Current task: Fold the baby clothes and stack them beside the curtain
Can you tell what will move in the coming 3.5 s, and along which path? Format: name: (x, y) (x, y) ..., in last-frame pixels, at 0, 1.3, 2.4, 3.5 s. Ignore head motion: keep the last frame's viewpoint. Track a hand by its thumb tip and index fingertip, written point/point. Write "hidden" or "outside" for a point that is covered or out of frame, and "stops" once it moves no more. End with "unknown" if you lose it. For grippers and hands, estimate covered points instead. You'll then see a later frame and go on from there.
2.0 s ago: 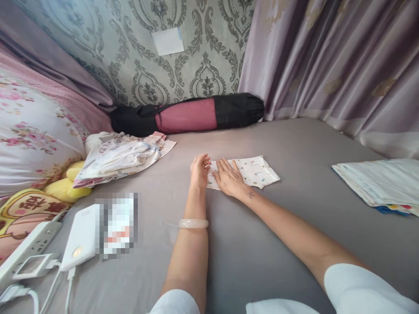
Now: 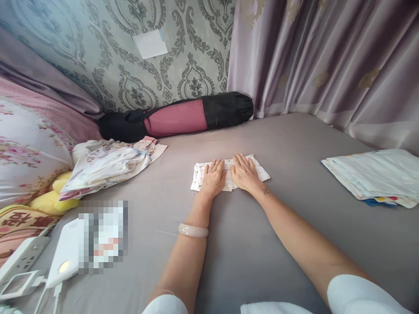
left hand: (224, 172)/(227, 163) (223, 170)/(218, 163) (202, 168)/(198, 163) (197, 167)/(195, 172)
right hand: (232, 166)/(233, 158) (242, 162)/(247, 155) (235, 162)/(237, 154) (262, 156)/(261, 160)

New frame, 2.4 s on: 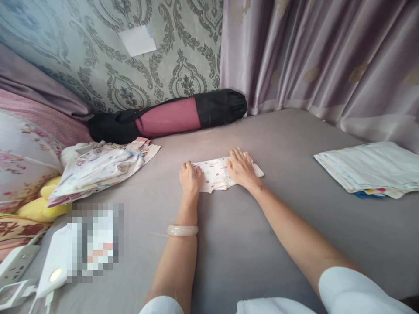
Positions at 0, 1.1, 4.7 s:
white patterned folded baby garment: (221, 173) (224, 172) (393, 167)
left hand: (196, 167)/(192, 162) (190, 166)/(189, 172) (361, 165)/(348, 170)
right hand: (229, 160)/(231, 152) (256, 153)/(255, 157) outside

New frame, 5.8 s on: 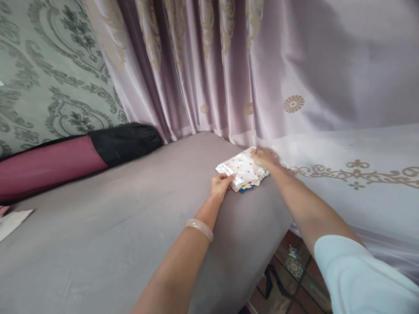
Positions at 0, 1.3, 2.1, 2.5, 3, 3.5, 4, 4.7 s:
white patterned folded baby garment: (243, 167) (219, 181) (209, 176) stops
left hand: (237, 174)/(231, 178) (182, 200)/(185, 194) (105, 238)/(108, 217) (29, 255)/(35, 271) outside outside outside outside
right hand: (253, 150)/(255, 153) (219, 163)/(222, 157) (145, 208)/(152, 194) (144, 213)/(150, 200) (142, 214)/(150, 200) (144, 214)/(150, 200) (144, 214)/(150, 200) (144, 213)/(147, 201)

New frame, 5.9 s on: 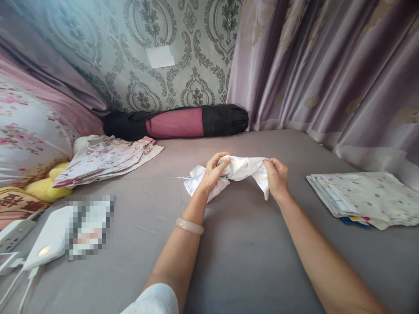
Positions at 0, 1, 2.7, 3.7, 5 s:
white baby jacket with blue trim: (234, 171) (229, 175) (269, 169) (235, 177) (230, 194)
left hand: (231, 160)/(230, 158) (232, 163)/(228, 173) (236, 164)/(235, 164) (199, 136)/(198, 137) (202, 140)/(196, 144)
right hand: (265, 161)/(263, 167) (238, 166)/(234, 160) (282, 139)/(280, 144) (278, 140)/(271, 140) (266, 141)/(261, 144)

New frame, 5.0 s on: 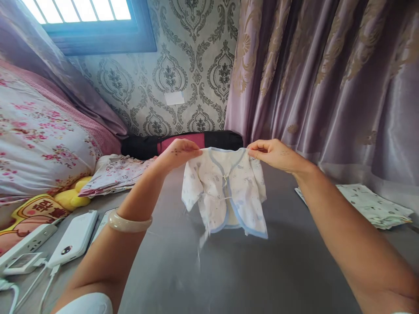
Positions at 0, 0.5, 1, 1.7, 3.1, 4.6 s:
white baby jacket with blue trim: (226, 188) (227, 174) (222, 175) (225, 173) (223, 221) (219, 203)
left hand: (207, 153)/(203, 156) (205, 156)/(203, 159) (207, 152)/(206, 157) (204, 148)/(204, 148) (200, 186)/(200, 188) (180, 190)/(176, 193)
right hand: (248, 154)/(247, 157) (249, 157)/(247, 160) (252, 155)/(248, 158) (250, 145)/(248, 147) (231, 185)/(233, 189) (256, 189)/(261, 194)

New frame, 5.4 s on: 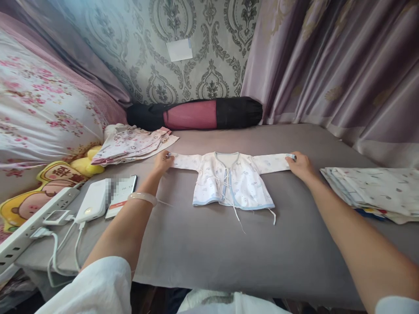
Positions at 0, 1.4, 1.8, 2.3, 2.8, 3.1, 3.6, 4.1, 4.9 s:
left hand: (174, 158)/(173, 158) (200, 192)/(198, 185) (194, 193)/(196, 189) (226, 191)/(223, 192) (221, 191)/(220, 193) (227, 185)/(226, 190) (231, 189)/(232, 195) (225, 182)/(222, 179) (224, 188)/(221, 193)

